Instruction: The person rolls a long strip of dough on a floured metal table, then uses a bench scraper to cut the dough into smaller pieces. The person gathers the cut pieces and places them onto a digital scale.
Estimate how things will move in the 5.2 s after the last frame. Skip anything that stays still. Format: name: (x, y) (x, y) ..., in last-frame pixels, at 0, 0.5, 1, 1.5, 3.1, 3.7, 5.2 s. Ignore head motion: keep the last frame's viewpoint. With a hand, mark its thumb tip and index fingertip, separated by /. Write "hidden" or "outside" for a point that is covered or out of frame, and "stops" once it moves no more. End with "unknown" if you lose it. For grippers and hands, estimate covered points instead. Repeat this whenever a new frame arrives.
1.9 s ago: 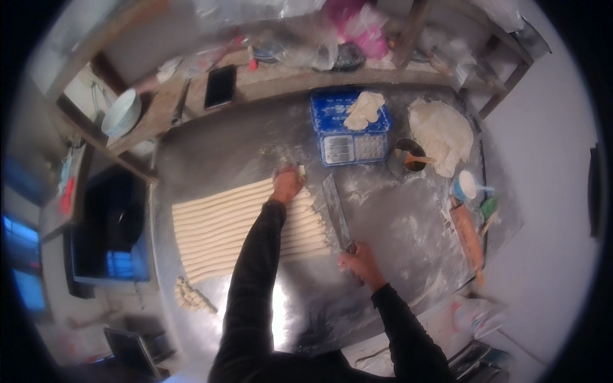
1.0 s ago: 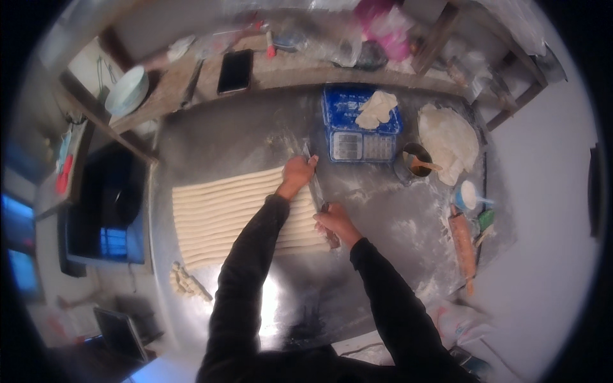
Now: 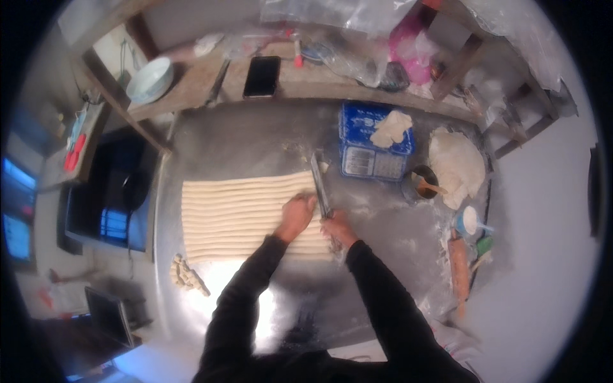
metal cleaver with wooden handle: (322, 194) (342, 229) (329, 224) (329, 233) (401, 257) stops
sheet of long dough strips: (251, 217) (251, 217) (251, 217) (251, 217) (251, 217) (252, 217) (246, 144)
bunch of small dough pieces: (337, 202) (337, 202) (337, 202) (337, 202) (375, 268) (378, 262) (378, 262)
left hand: (316, 201)/(309, 201) (326, 259)/(325, 236) (333, 209)/(324, 219) (334, 219)/(327, 227) (358, 266)/(360, 250) (282, 256)/(273, 229) (242, 182)/(237, 153)
right hand: (321, 222)/(322, 226) (339, 264)/(340, 267) (330, 266)/(333, 271) (326, 271)/(327, 277) (385, 278)/(395, 266) (302, 253)/(298, 231) (262, 173)/(261, 152)

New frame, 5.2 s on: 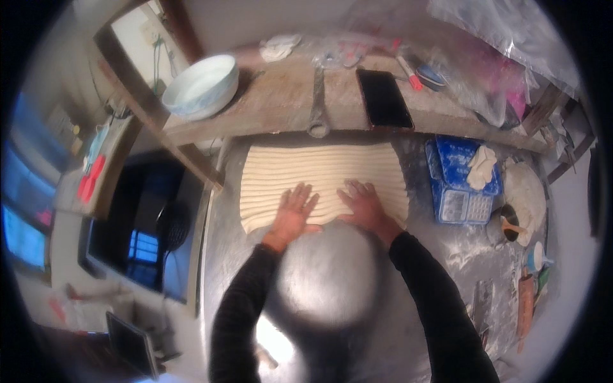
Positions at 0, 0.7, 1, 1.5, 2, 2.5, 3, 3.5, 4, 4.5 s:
left hand: (320, 230)/(314, 193) (298, 169)/(297, 159) (301, 150)/(298, 148) (291, 148)/(288, 144) (321, 186)/(315, 161) (265, 221)/(255, 185) (382, 229)/(381, 191) (404, 219)/(392, 185) (404, 216)/(394, 186) (411, 217)/(397, 186)
right hand: (343, 219)/(343, 193) (394, 235)/(403, 215) (392, 238)/(400, 218) (392, 238)/(399, 218) (392, 236)/(400, 217) (398, 226)/(411, 207) (401, 216)/(411, 190) (402, 173)/(403, 165) (382, 139)/(384, 136) (377, 151)/(382, 142)

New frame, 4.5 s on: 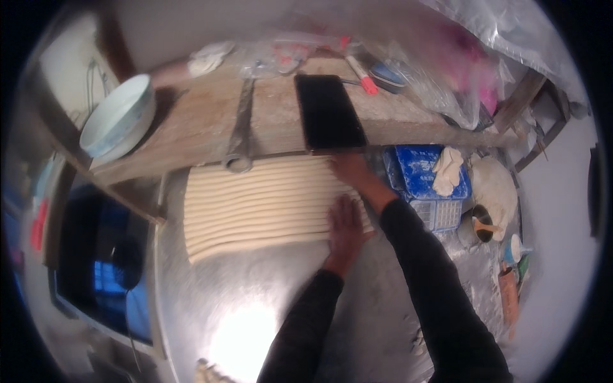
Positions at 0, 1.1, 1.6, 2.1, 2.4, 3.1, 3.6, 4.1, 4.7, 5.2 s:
bunch of small dough pieces: (436, 325) (436, 325) (436, 325) (436, 325) (436, 325) (421, 328) (400, 354) (401, 349) stops
bunch of small dough pieces: (211, 373) (211, 373) outside outside outside (417, 379) hidden hidden hidden hidden
left hand: (373, 232)/(355, 201) (191, 285)/(169, 257) outside/(208, 361) outside/(218, 363) outside/(266, 382) (401, 376)/(392, 352) (404, 361)/(404, 344) (399, 365)/(396, 342) (400, 364)/(401, 336) (407, 354)/(405, 335)
right hand: (330, 163)/(335, 153) (368, 250)/(373, 226) (327, 350)/(327, 333) (219, 369)/(211, 356) outside/(261, 379) (426, 320)/(432, 305) (401, 342)/(400, 331) (417, 336)/(419, 324) (409, 343)/(412, 329) (406, 337)/(405, 331)

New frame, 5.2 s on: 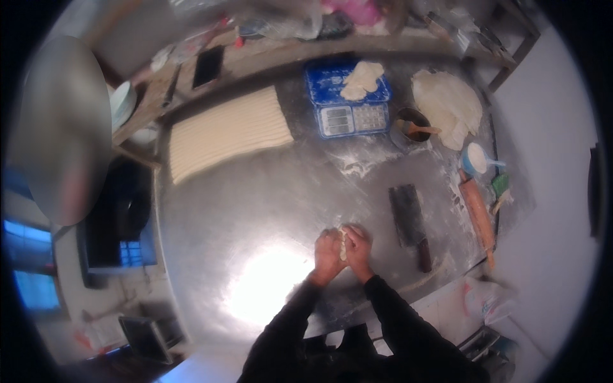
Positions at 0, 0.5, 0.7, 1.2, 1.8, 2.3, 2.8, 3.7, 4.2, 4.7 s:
bunch of small dough pieces: (343, 246) (343, 248) (340, 244) (331, 257) (332, 258) (331, 258) (334, 246) (338, 244) (346, 236) (333, 118)
left hand: (352, 254)/(341, 231) (351, 260)/(345, 231) (344, 256)/(338, 225) (285, 151)/(269, 124) (294, 144)/(291, 133) (310, 174)/(306, 149) (341, 271)/(340, 237) (347, 247)/(344, 230) (353, 245)/(343, 226) (344, 121)/(336, 113)
right hand: (347, 236)/(344, 228) (348, 237)/(348, 229) (342, 237)/(345, 228) (336, 243)/(337, 234) (339, 247)/(339, 236) (338, 246)/(339, 235) (340, 241)/(341, 227) (342, 244)/(343, 229) (426, 202)/(430, 192) (425, 206)/(430, 194)

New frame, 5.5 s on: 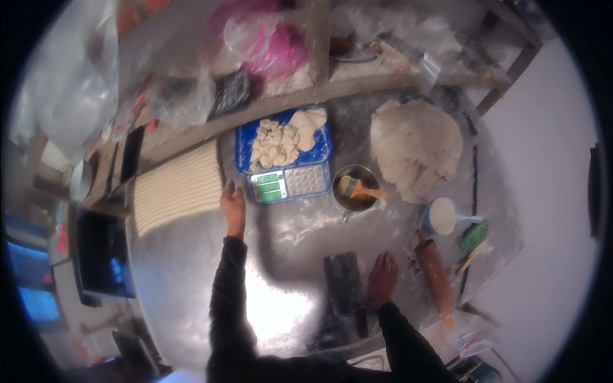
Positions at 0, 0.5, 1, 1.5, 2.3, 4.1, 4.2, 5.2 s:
bunch of small dough pieces: (274, 144) (274, 144) (274, 144) (283, 144) stops
left hand: (241, 186)/(234, 178) (304, 149)/(304, 136) (335, 126)/(334, 121) (266, 137)/(263, 130) (251, 196)/(249, 192) (332, 311)/(331, 305) (332, 311)/(331, 306) (307, 303)/(308, 296)
right hand: (377, 269)/(383, 256) (377, 269)/(383, 258) (377, 268)/(384, 254) (378, 268)/(386, 253) (380, 263)/(387, 249) (380, 257)/(385, 245) (381, 257)/(385, 246) (332, 297)/(331, 290)

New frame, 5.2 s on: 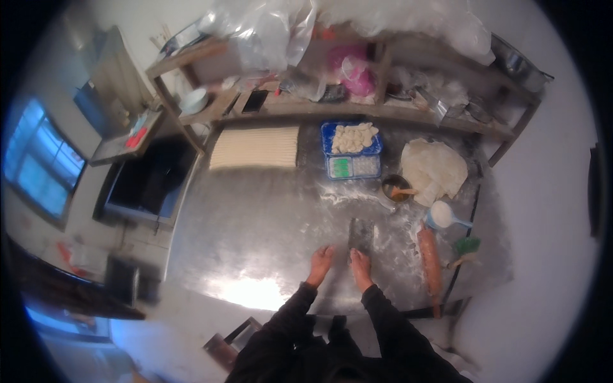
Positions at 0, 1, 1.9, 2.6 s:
left hand: (332, 247)/(332, 247) (290, 175)/(285, 159) (267, 171)/(262, 155) (213, 174)/(206, 175)
right hand: (351, 250)/(350, 249) (324, 239)/(329, 229) (325, 235)/(333, 230) (328, 242)/(334, 230)

